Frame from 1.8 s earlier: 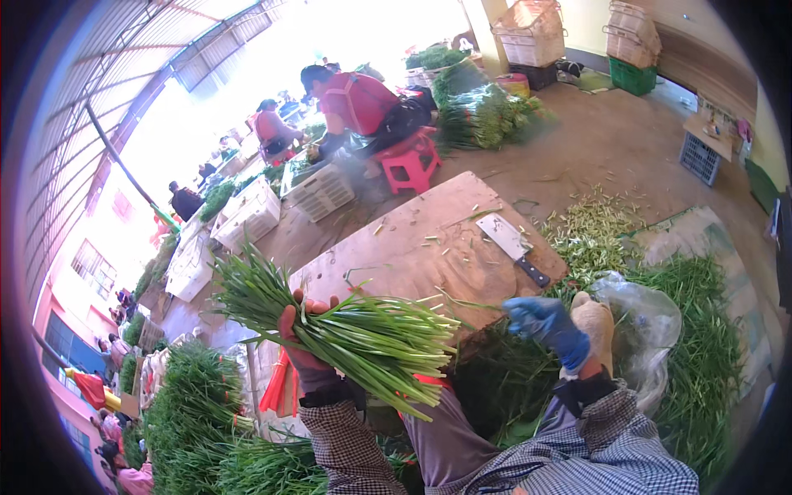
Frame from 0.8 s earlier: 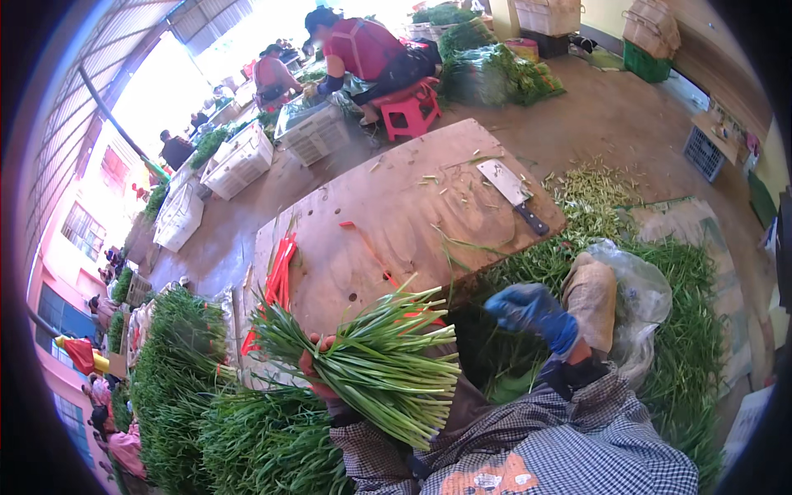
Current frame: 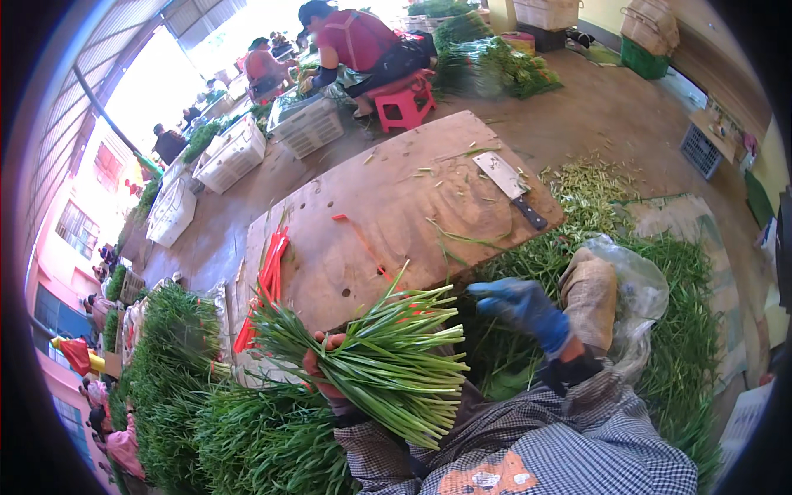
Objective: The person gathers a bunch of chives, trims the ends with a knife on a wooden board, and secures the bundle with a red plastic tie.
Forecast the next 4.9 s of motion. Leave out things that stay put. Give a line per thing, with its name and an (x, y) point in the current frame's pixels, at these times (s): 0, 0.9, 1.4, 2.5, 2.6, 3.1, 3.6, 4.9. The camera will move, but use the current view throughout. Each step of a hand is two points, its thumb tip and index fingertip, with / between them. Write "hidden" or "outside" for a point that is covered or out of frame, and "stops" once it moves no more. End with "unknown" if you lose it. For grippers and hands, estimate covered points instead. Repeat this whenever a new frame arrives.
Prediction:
bunch of green chives: (361, 359) (363, 361) (376, 363) (376, 370) (375, 367) (380, 368) (376, 366) hidden
left hand: (309, 349)/(319, 334) (307, 360)/(317, 342) (323, 356)/(335, 337) (326, 364)/(334, 346) (325, 365)/(335, 347) (327, 361)/(338, 345) (322, 362)/(327, 344) unknown
right hand: (486, 304)/(483, 289) (503, 312)/(505, 307) (463, 327)/(456, 322) (465, 352)/(460, 346) (479, 343)/(476, 343) (460, 330)/(465, 326) (477, 369)/(472, 364) (553, 316)/(555, 310)

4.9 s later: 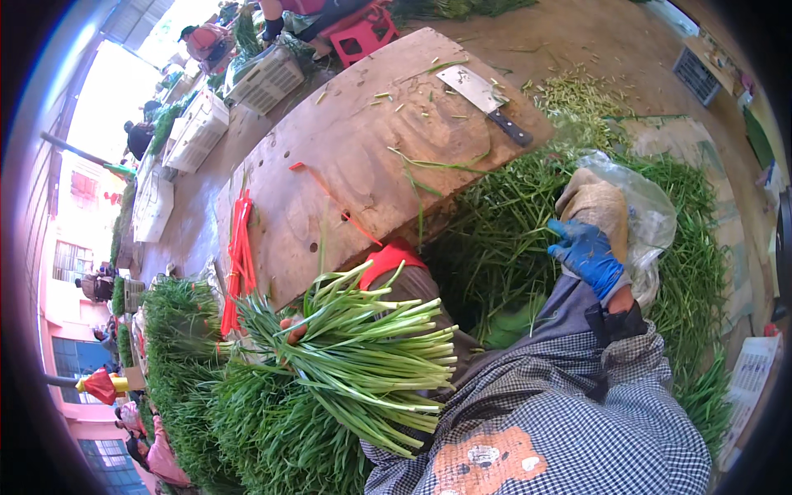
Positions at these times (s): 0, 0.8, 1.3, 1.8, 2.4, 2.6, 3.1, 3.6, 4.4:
bunch of green chives: hidden (351, 335) (354, 337) (351, 326) (315, 319) (321, 320) (330, 343) (245, 348) (214, 275)
red plastic tie: (337, 202) (337, 202) (337, 202) (337, 202) (337, 202) (337, 202) (337, 202) (337, 202) (292, 209)
right hand: (547, 250)/(549, 243) (416, 366)/(426, 349) (467, 297)/(469, 295) (462, 347)/(462, 337) (369, 314)/(356, 297) (323, 340)/(296, 311) (325, 245)/(303, 219) (374, 247)/(360, 202) (338, 259)/(320, 231)

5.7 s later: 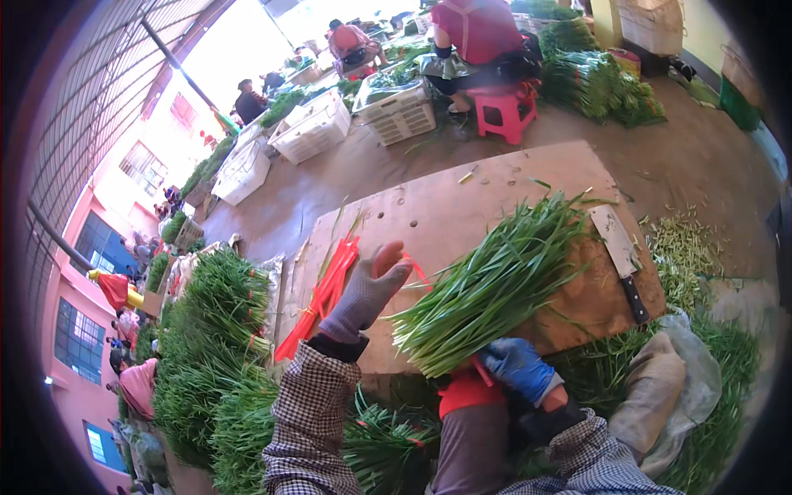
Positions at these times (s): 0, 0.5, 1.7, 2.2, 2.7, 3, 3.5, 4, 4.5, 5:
left hand: (413, 267)/(407, 248) (372, 276)/(391, 281) (386, 297)/(384, 294) (382, 295)/(386, 289) (398, 310)/(394, 298) (375, 304)/(379, 303) (372, 363)/(371, 347) (451, 325)/(437, 291) (445, 413)/(443, 394) (464, 421)/(465, 415)
right hand: (482, 356)/(483, 355) (462, 342)/(463, 337) (455, 326)/(451, 317) (406, 296)/(403, 284) (414, 301)/(407, 292) (413, 302)/(402, 291) (504, 291)/(498, 286) (560, 383)/(559, 381) (622, 418)/(618, 412) (619, 422)/(617, 416)

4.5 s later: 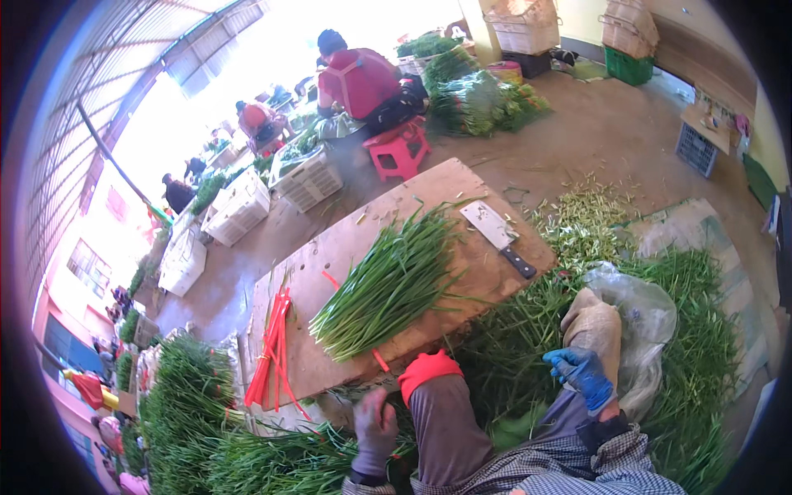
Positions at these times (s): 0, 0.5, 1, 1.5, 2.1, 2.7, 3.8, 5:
left hand: (390, 408)/(382, 392) (430, 426)/(430, 421) (445, 414)/(444, 411) (448, 411)/(447, 407) (442, 417)/(441, 412) (439, 418)/(439, 413) (445, 416)/(443, 412) (362, 336)/(333, 313)
right hand: (554, 361)/(548, 359) (556, 367)/(552, 364) (553, 364)/(551, 359) (556, 363)/(555, 359) (550, 369)/(549, 364) (549, 372)/(547, 366) (546, 367)/(545, 364) (488, 284)/(487, 276)

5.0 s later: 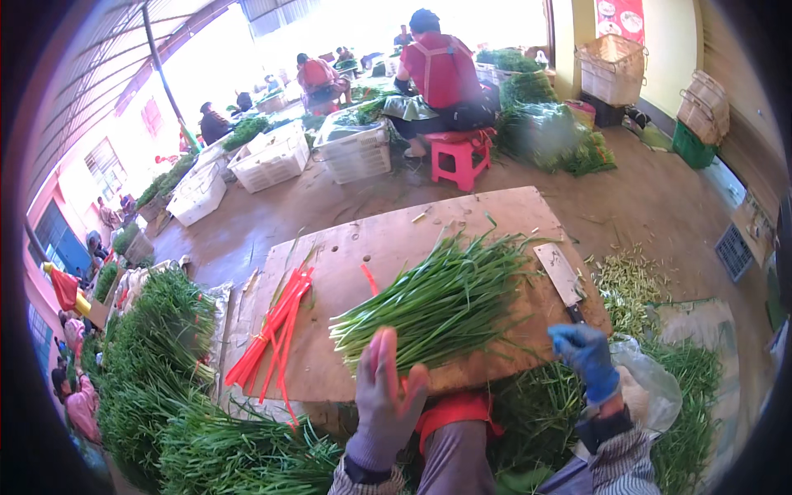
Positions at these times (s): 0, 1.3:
left hand: (415, 369)/(390, 335) (434, 333)/(405, 298)
right hand: (557, 342)/(557, 333) (572, 258)/(566, 258)

